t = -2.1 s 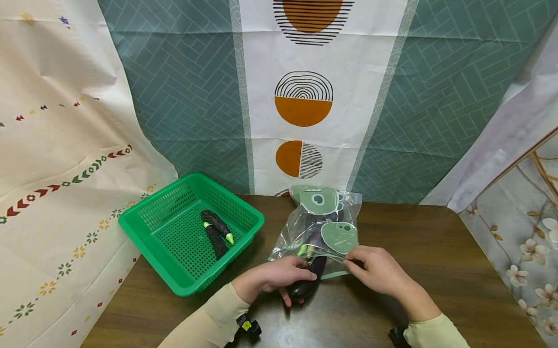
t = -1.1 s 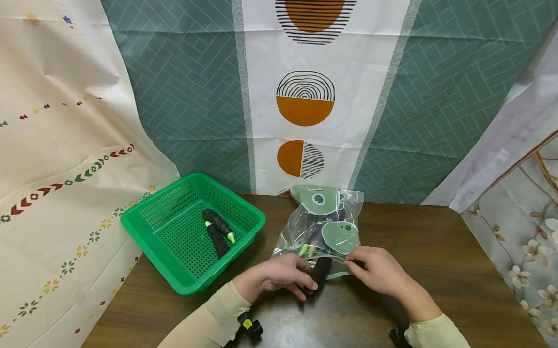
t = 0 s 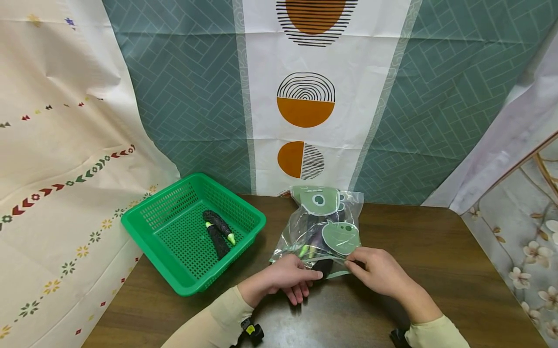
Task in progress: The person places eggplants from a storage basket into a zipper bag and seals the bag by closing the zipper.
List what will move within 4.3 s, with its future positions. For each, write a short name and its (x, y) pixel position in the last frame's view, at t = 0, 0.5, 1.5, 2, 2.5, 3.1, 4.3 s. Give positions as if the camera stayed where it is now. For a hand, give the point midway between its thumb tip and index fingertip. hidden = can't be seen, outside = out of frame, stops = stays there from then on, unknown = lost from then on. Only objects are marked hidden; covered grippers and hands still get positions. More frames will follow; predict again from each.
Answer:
dark purple eggplant: (323, 264) (326, 261) (329, 256) (330, 255) hidden hidden hidden
left hand: (314, 284) (317, 280) (325, 273) (326, 271) (323, 273) (311, 251) (252, 194)

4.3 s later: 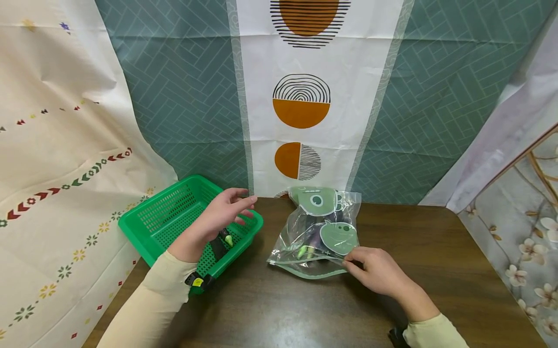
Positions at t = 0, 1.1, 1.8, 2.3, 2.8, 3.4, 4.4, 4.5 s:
dark purple eggplant: (217, 246) (217, 246) (216, 245) (215, 246) (207, 243) (201, 241) (210, 226) (211, 224)
left hand: (249, 195) (221, 217) (214, 230) (215, 238) (211, 240) (207, 235) (213, 217) (213, 213)

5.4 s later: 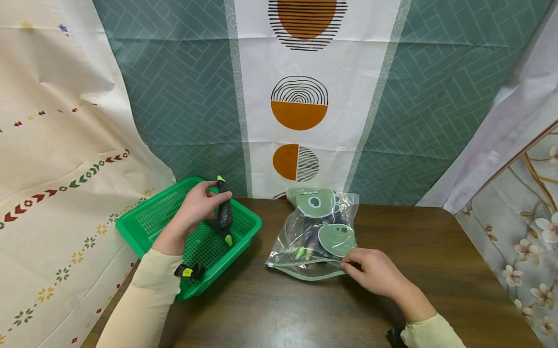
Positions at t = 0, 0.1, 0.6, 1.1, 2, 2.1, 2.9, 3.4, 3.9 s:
dark purple eggplant: (224, 205) (226, 203) (232, 199) (241, 202) (263, 215) (265, 217) (281, 233) (287, 242) (292, 253)
left hand: (221, 187) (221, 185) (225, 181) (234, 182) (256, 195) (259, 197) (280, 217) (288, 228) (295, 240)

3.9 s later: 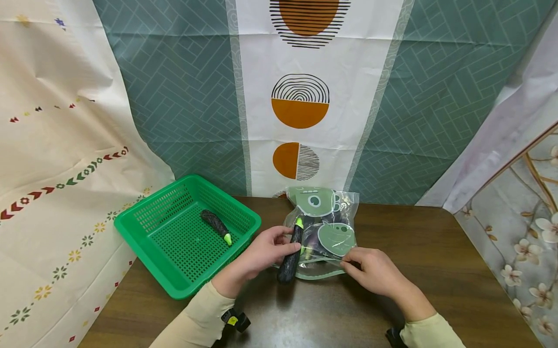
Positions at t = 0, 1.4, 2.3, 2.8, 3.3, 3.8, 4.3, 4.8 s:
dark purple eggplant: (292, 252) (300, 275) (305, 277) (310, 274) (312, 273) (312, 271) (309, 275) (307, 278)
left hand: (295, 239) (307, 271) (310, 280) (315, 276) (318, 273) (317, 270) (316, 273) (310, 280)

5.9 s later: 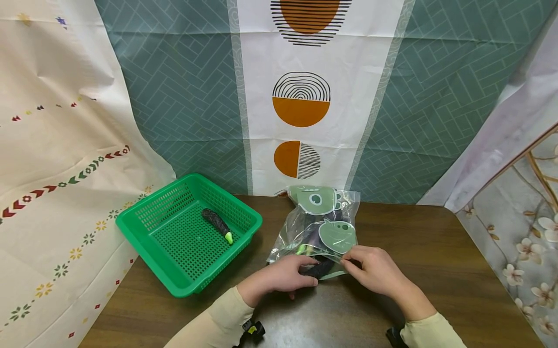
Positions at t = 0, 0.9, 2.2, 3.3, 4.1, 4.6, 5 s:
dark purple eggplant: (317, 271) (322, 267) (328, 265) (332, 262) (335, 260) hidden hidden
left hand: (316, 275) (313, 280) (318, 281) (324, 277) (326, 276) (316, 268) (302, 247)

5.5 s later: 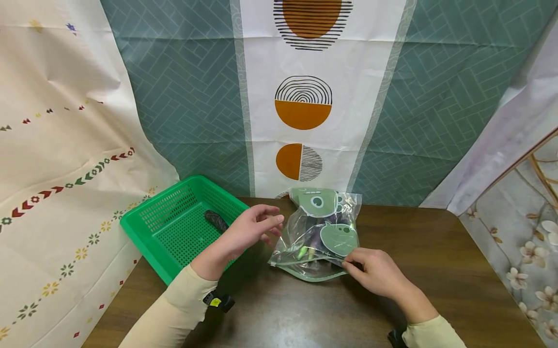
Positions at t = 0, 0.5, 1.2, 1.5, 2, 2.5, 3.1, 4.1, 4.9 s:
dark purple eggplant: (217, 222) (217, 222) (217, 222) (217, 222) (217, 222) (224, 227) (225, 229) (214, 234) (216, 226)
left hand: (279, 216) (249, 193) (225, 187) (221, 193) (219, 213) (216, 222) (220, 227) (214, 225) (216, 225)

